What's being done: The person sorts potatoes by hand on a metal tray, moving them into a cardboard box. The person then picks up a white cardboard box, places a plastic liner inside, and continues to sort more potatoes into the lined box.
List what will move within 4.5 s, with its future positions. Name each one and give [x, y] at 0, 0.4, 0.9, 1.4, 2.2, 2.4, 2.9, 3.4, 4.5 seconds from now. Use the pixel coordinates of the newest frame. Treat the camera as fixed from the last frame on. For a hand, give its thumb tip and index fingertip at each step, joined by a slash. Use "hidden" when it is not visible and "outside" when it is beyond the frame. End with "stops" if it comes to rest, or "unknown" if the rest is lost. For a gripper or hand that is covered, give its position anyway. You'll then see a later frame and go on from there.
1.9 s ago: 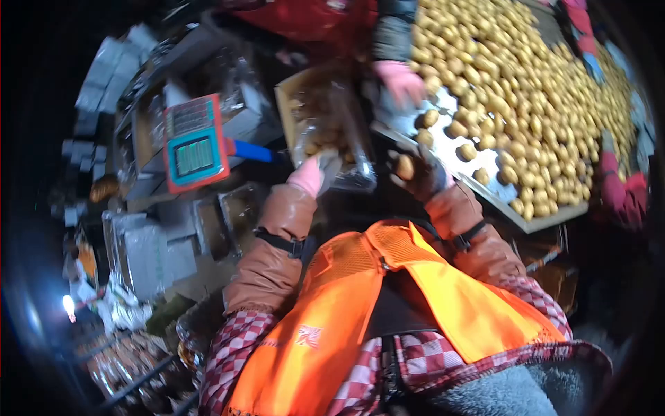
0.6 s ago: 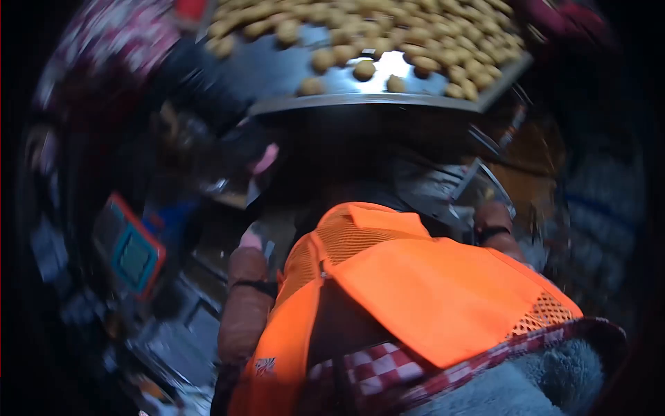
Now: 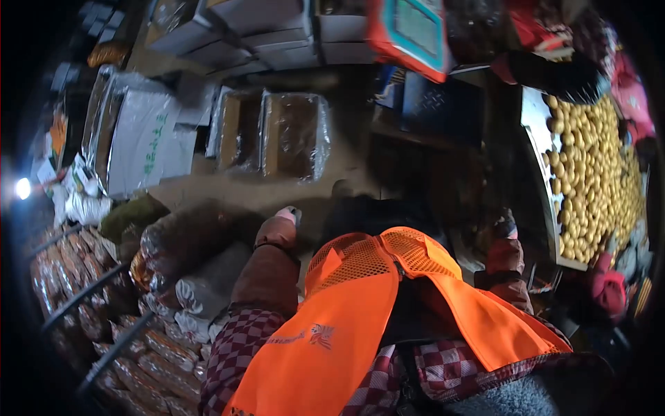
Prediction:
white cardboard box with plastic liner: [143, 138] [143, 138] [124, 134] [145, 140] [439, 143] [445, 116] [457, 118] [477, 91] [466, 86]
left hand: [297, 212]/[296, 214] [274, 212]/[272, 210] [113, 160]/[98, 157] [148, 178]/[149, 171] [435, 170]/[424, 149] [464, 152]/[458, 134] [433, 132]/[411, 108] [461, 109]/[445, 90] [458, 108]/[443, 87]
right hand: [507, 219]/[500, 217] [458, 223]/[462, 227] [424, 214]/[427, 213] [364, 193]/[365, 182] [441, 264]/[455, 258] [448, 259]/[462, 255] [478, 229]/[490, 226] [551, 210]/[557, 203] [574, 125]/[574, 117]

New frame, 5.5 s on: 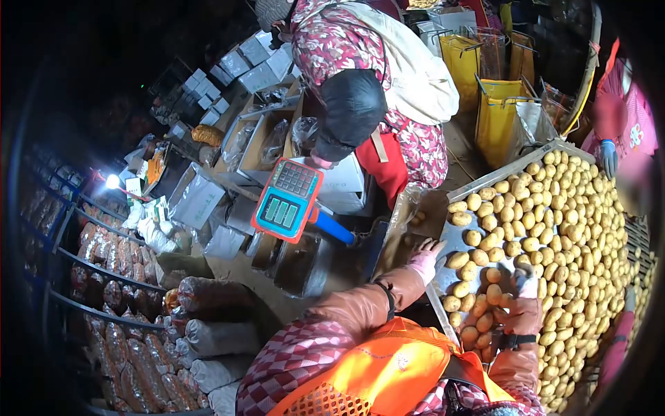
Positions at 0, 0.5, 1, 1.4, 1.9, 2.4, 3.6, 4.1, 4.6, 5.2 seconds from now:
round yellow potato: hidden hidden hidden hidden hidden hidden [504, 319] [521, 312] [504, 402] hidden
left hand: [430, 260]/[444, 241] [434, 277]/[452, 260] [441, 283]/[456, 268] [452, 297]/[471, 285] [456, 290]/[467, 277] [396, 240]/[402, 227] [420, 286]/[425, 272] [455, 270]/[464, 261] [508, 258]/[513, 251] [480, 292]/[500, 271]
right hand: [514, 271]/[520, 265] [496, 289]/[500, 277] [501, 308]/[505, 297] [507, 287]/[505, 283] [478, 287]/[464, 286] [452, 306]/[459, 285] [523, 301]/[506, 301] [548, 329]/[533, 300] [514, 398]/[516, 392] [497, 377]/[520, 363]

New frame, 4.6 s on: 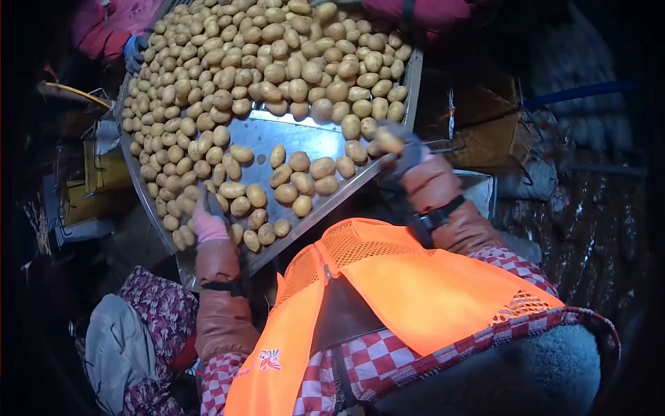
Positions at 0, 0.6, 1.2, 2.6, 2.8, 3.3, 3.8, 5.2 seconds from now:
handful of long potatoes: hidden hidden hidden [283, 168] [256, 162] [430, 91] hidden hidden
left hand: [214, 193]/[208, 183] [256, 219]/[229, 202] [256, 214]/[244, 199] [208, 203]/[199, 191] [208, 167]/[206, 154] [245, 155]/[232, 137] [268, 188]/[254, 164] [217, 155]/[206, 142]
right hand: [383, 129]/[376, 125] [356, 157]/[334, 133] [263, 175]/[244, 162] [261, 152]/[253, 166] [244, 150]/[235, 159] [434, 66]/[431, 77] [277, 125]/[266, 99] [287, 94]/[278, 100]

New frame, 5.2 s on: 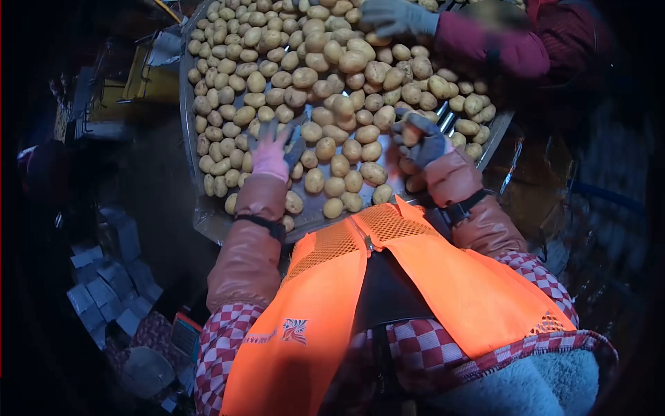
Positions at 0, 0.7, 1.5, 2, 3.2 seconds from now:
oval yellow potato: [412, 133] [425, 193] hidden hidden hidden
left hand: [300, 139]/[290, 119] [328, 143]/[314, 134] [307, 164]/[298, 145] [247, 207]/[239, 202] [314, 200]/[300, 176]
right hand: [416, 113]/[397, 111] [424, 165]/[402, 167] [424, 111]/[429, 91] [313, 127]/[300, 94] [263, 125]/[258, 103]

